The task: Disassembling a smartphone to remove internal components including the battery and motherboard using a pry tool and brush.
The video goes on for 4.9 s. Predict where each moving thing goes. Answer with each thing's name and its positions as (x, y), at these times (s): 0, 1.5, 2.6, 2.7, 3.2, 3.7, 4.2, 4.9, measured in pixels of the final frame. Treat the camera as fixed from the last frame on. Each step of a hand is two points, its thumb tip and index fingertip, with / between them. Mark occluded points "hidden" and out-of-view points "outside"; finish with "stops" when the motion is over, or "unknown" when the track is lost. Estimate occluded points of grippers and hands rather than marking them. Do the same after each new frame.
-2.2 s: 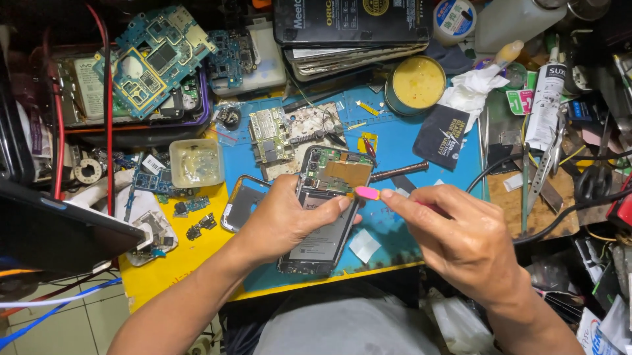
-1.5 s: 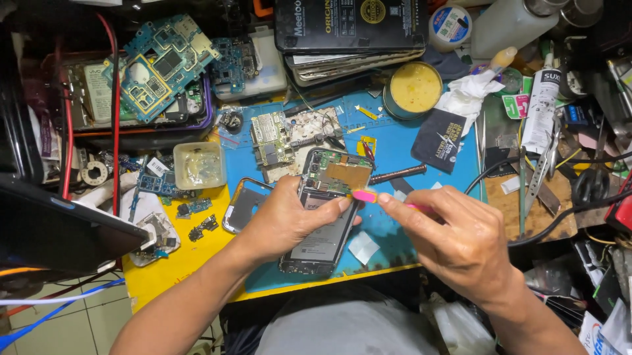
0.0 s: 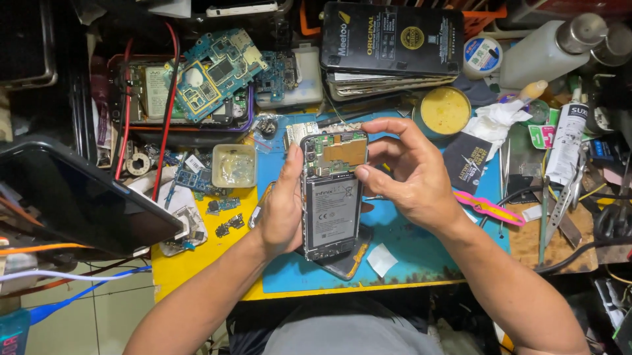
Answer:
left hand: (295, 148)/(359, 147) (296, 144)/(364, 144) (310, 165)/(361, 155) (311, 168)/(356, 147) (324, 182)/(349, 125) (311, 165)/(356, 132) (344, 175)/(367, 171) (335, 177)/(362, 180)
right hand: (359, 170)/(367, 129) (360, 166)/(368, 129) (359, 170)/(361, 158) (359, 168)/(356, 158) (360, 175)/(355, 160) (357, 177)/(352, 160) (363, 177)/(366, 171) (366, 184)/(370, 181)

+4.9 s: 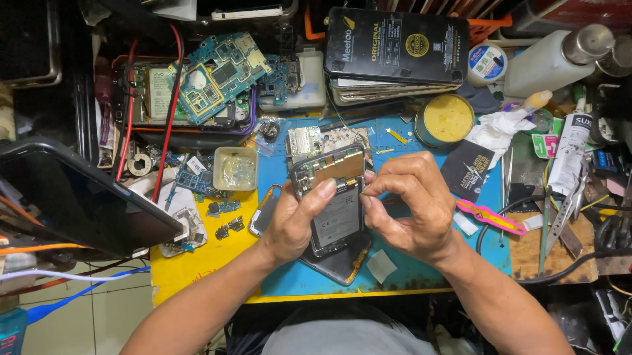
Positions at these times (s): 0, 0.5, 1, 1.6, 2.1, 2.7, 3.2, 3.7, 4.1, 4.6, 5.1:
left hand: (332, 184)/(359, 188) (348, 191)/(361, 181) (343, 181)/(351, 167) (344, 180)/(347, 170) (348, 181)/(351, 169) (351, 191)/(358, 170) (351, 190)/(355, 170) (352, 187)/(354, 172) (354, 189)/(354, 173) (310, 180)/(361, 166) (309, 204)/(346, 138)
right hand: (363, 193)/(367, 189) (363, 181)/(373, 172) (360, 185)/(361, 179) (359, 184)/(359, 178) (362, 181)/(362, 173) (367, 183)/(381, 172) (361, 181)/(378, 175) (364, 183)/(379, 178) (366, 184)/(383, 178) (350, 181)/(349, 166) (350, 187)/(351, 171)

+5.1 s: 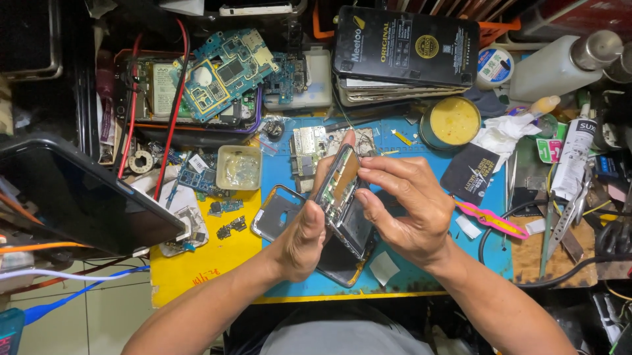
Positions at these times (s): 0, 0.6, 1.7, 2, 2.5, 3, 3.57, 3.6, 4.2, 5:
opened smartphone with exposed battery and motherboard: (345, 200) (355, 206) (352, 208) (351, 209) (347, 205) (348, 203) (361, 222) stops
left hand: (319, 206)/(354, 139) (360, 266)/(361, 145) (365, 284)/(362, 152) (365, 283)/(362, 151) (362, 278)/(358, 152) (366, 271)/(358, 151) (384, 292)/(360, 174) (384, 293)/(361, 175) (387, 296)/(366, 180) (386, 293)/(366, 175)
right hand: (358, 189)/(359, 173) (367, 198)/(386, 202) (367, 204)/(386, 211) (368, 204)/(384, 213) (366, 216)/(375, 221) (372, 208)/(382, 207) (375, 199)/(377, 192) stops

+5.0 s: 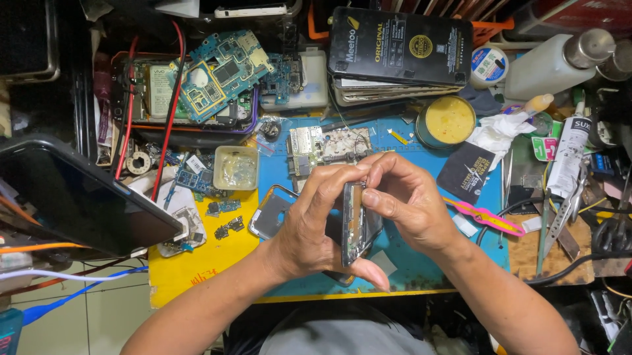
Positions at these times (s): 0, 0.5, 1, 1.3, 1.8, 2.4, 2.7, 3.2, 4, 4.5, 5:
opened smartphone with exposed battery and motherboard: (357, 222) (357, 221) (353, 201) (354, 204) (366, 180) (357, 182) (349, 182) (348, 183) (354, 184) (357, 188) (358, 191)
left hand: (380, 291)/(360, 174) (382, 291)/(359, 168) (362, 210)/(355, 150) (362, 211)/(365, 153) (379, 185)/(385, 157) (375, 182)/(368, 160) (365, 184)/(360, 163) (364, 187)/(360, 164) (371, 191)/(368, 169) (372, 194)/(371, 177) (374, 196)/(363, 191)
right hand: (367, 196)/(374, 188) (367, 195)/(374, 189) (370, 185)/(376, 174) (376, 187)/(385, 173) (397, 170)/(402, 157) (384, 168)/(392, 159) (382, 172)/(390, 164) (384, 174)/(394, 166) (377, 183)/(388, 179) (381, 187)/(391, 191) (379, 191)/(392, 191)

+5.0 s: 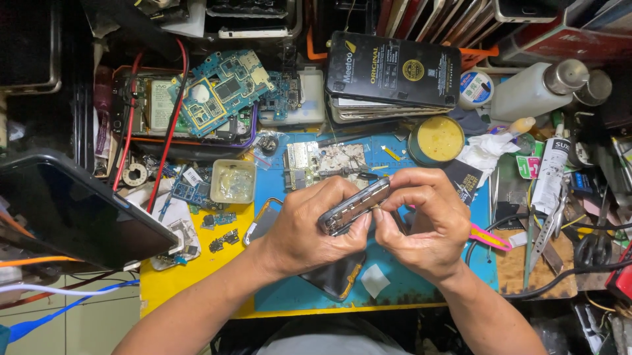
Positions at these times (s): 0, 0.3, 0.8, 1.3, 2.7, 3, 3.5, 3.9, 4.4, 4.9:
opened smartphone with exposed battery and motherboard: (355, 207) (355, 208) (348, 202) (350, 204) (345, 196) (348, 189) (365, 191) (365, 192) (363, 194) (359, 191)
left hand: (371, 212)/(360, 207) (371, 209)/(358, 211) (363, 204)/(349, 204) (365, 207)/(352, 205) (346, 168)/(349, 163) (337, 173)/(346, 127) (344, 206)/(358, 133) (344, 212)/(357, 135) (350, 215)/(359, 139) (345, 209)/(353, 131)
right hand: (376, 207)/(387, 207) (375, 208)/(388, 207) (380, 202)/(392, 184) (377, 201)/(391, 183) (349, 208)/(368, 163) (332, 229)/(360, 163) (351, 232)/(373, 168) stops

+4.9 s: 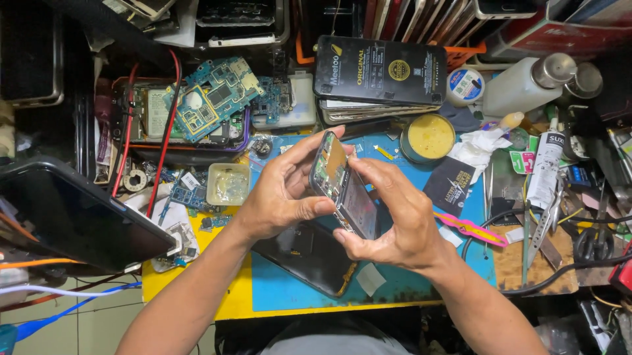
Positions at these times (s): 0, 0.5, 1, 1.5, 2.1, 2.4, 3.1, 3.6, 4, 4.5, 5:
opened smartphone with exposed battery and motherboard: (346, 189) (351, 192) (341, 206) (352, 209) stops
left hand: (328, 206)/(340, 131) (334, 206)/(342, 137) (333, 207)/(326, 182) (335, 195)/(322, 182) (340, 194)/(325, 182) stops
right hand: (338, 230)/(355, 166) (346, 228)/(354, 170) (350, 233)/(343, 192) (363, 205)/(352, 198) (364, 210)/(362, 204) stops

